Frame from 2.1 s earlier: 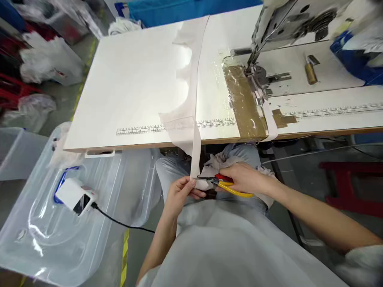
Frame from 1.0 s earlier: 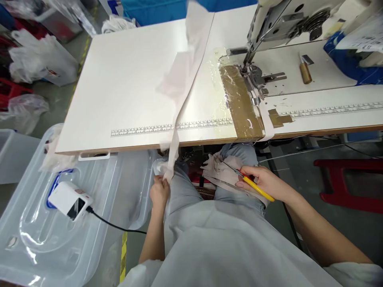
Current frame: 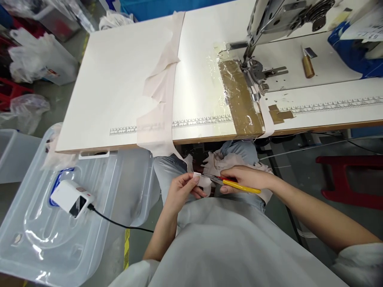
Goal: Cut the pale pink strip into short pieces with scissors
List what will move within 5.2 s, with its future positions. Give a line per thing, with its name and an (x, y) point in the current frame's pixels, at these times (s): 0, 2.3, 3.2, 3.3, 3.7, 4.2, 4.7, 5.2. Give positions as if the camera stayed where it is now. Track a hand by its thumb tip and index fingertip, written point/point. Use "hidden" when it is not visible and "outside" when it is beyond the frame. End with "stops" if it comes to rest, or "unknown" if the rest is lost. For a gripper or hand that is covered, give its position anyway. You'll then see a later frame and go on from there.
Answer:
scissors with yellow and red handles: (227, 183) hidden (219, 180) (219, 180) (219, 180) (217, 178) (237, 178) (235, 179)
long pale pink fabric strip: (163, 108) (178, 104) (185, 107) (185, 108) (186, 108) (187, 92) (185, 94) (158, 108)
left hand: (202, 175)/(202, 182) (185, 169)/(185, 172) (194, 178)/(195, 182) (194, 178)/(195, 182) (195, 177)/(196, 182) (194, 176)/(194, 181) (177, 157)/(179, 162) (197, 182)/(200, 178)

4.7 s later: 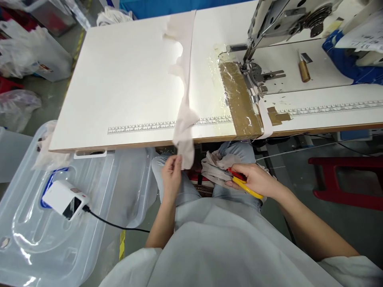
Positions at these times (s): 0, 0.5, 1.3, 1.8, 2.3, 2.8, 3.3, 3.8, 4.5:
scissors with yellow and red handles: (236, 179) (235, 179) (227, 181) (223, 180) (220, 180) (255, 178) (367, 194) (339, 196) (226, 186)
long pale pink fabric strip: (186, 94) (159, 108) (160, 106) (160, 107) (161, 106) (166, 97) (162, 131) (173, 111) (186, 107)
left hand: (177, 158)/(179, 162) (198, 182)/(200, 178) (199, 175)/(200, 182) (199, 175)/(199, 182) (200, 176)/(199, 185) (170, 124)/(167, 115) (161, 96)/(160, 91) (178, 166)/(177, 168) (197, 182)/(198, 187)
right hand: (225, 182)/(242, 180) (223, 183)/(238, 181) (217, 190)/(232, 182) (216, 188)/(233, 180) (214, 187)/(229, 180) (238, 173)/(241, 173) (355, 178)/(355, 193) (308, 192)/(320, 194) (217, 195)/(231, 187)

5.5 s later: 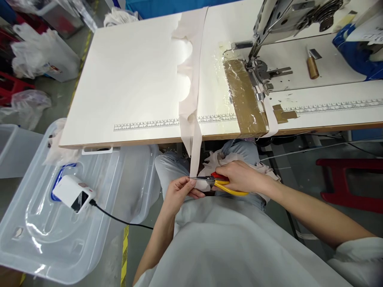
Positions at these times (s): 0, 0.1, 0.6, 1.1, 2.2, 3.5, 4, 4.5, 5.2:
scissors with yellow and red handles: (218, 181) (219, 180) (235, 186) (243, 179) (228, 185) (239, 183) (371, 194) (296, 189) (230, 186)
long pale pink fabric strip: (190, 104) (190, 100) (198, 95) (166, 96) (155, 105) (155, 103) (156, 134) (194, 106) (194, 105)
left hand: (197, 179)/(197, 187) (194, 176)/(196, 180) (207, 152)/(205, 154) (159, 182)/(158, 182) (200, 177)/(201, 185) (189, 136)/(184, 130) unknown
right hand: (213, 187)/(227, 180) (214, 186)/(230, 180) (224, 188)/(241, 184) (231, 182)/(246, 181) (219, 192)/(234, 185) (225, 179)/(234, 180) (357, 177)/(353, 190) unknown

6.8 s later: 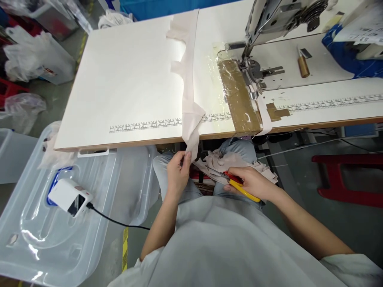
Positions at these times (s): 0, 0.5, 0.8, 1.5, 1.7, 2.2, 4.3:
scissors with yellow and red handles: (233, 182) (244, 173) (238, 180) (228, 181) (226, 180) (224, 181) (262, 183)
long pale pink fabric strip: (189, 94) (133, 105) (139, 103) (142, 109) (141, 110) (142, 109) (159, 111)
left hand: (188, 154)/(188, 159) (174, 181)/(178, 177) (202, 175)/(201, 181) (201, 177)/(202, 182) (200, 177)/(201, 183) (201, 176)/(201, 183) (191, 174)/(191, 175)
right hand: (222, 185)/(238, 182) (231, 177)/(243, 177) (226, 185)/(241, 183) (219, 189)/(233, 182) (218, 190)/(233, 181) (218, 188)/(234, 181) (243, 187)/(253, 189)

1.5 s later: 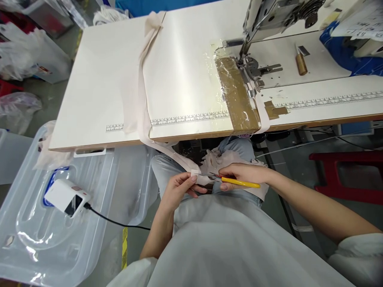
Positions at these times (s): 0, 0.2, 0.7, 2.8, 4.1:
scissors with yellow and red handles: (226, 180) (224, 179) (223, 180) (260, 182) (208, 178)
long pale pink fabric strip: (139, 108) (138, 109) (139, 108) (156, 110) (160, 108)
left hand: (199, 176)/(201, 181) (198, 176)/(199, 182) (199, 175)/(199, 182) (189, 173)/(189, 175) (183, 182)/(186, 186)
right hand: (218, 188)/(232, 181) (216, 189)/(231, 179) (216, 187)/(232, 180) (241, 186)/(251, 188) (203, 186)/(216, 175)

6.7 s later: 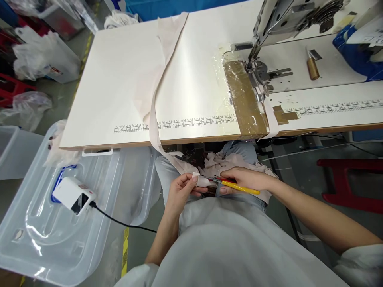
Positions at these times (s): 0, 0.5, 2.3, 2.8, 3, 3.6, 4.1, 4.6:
scissors with yellow and red handles: (227, 183) (224, 183) (322, 192) (222, 185) (217, 183) (215, 182) (218, 182) (235, 182)
long pale pink fabric strip: (151, 97) (151, 97) (175, 109) (177, 111) (177, 110) (178, 108) (180, 95) (166, 89)
left hand: (200, 176)/(198, 181) (200, 176)/(198, 181) (193, 177)/(192, 179) (190, 184)/(193, 187) (189, 184)/(192, 188) (190, 183)/(193, 187) (182, 172)/(176, 165) (165, 170)/(166, 174)
right hand: (218, 191)/(233, 185) (216, 191)/(233, 183) (303, 190)/(317, 192) (214, 195)/(228, 188) (209, 194)/(224, 183) (210, 189)/(224, 183) (212, 188)/(227, 183) (221, 183)/(235, 183)

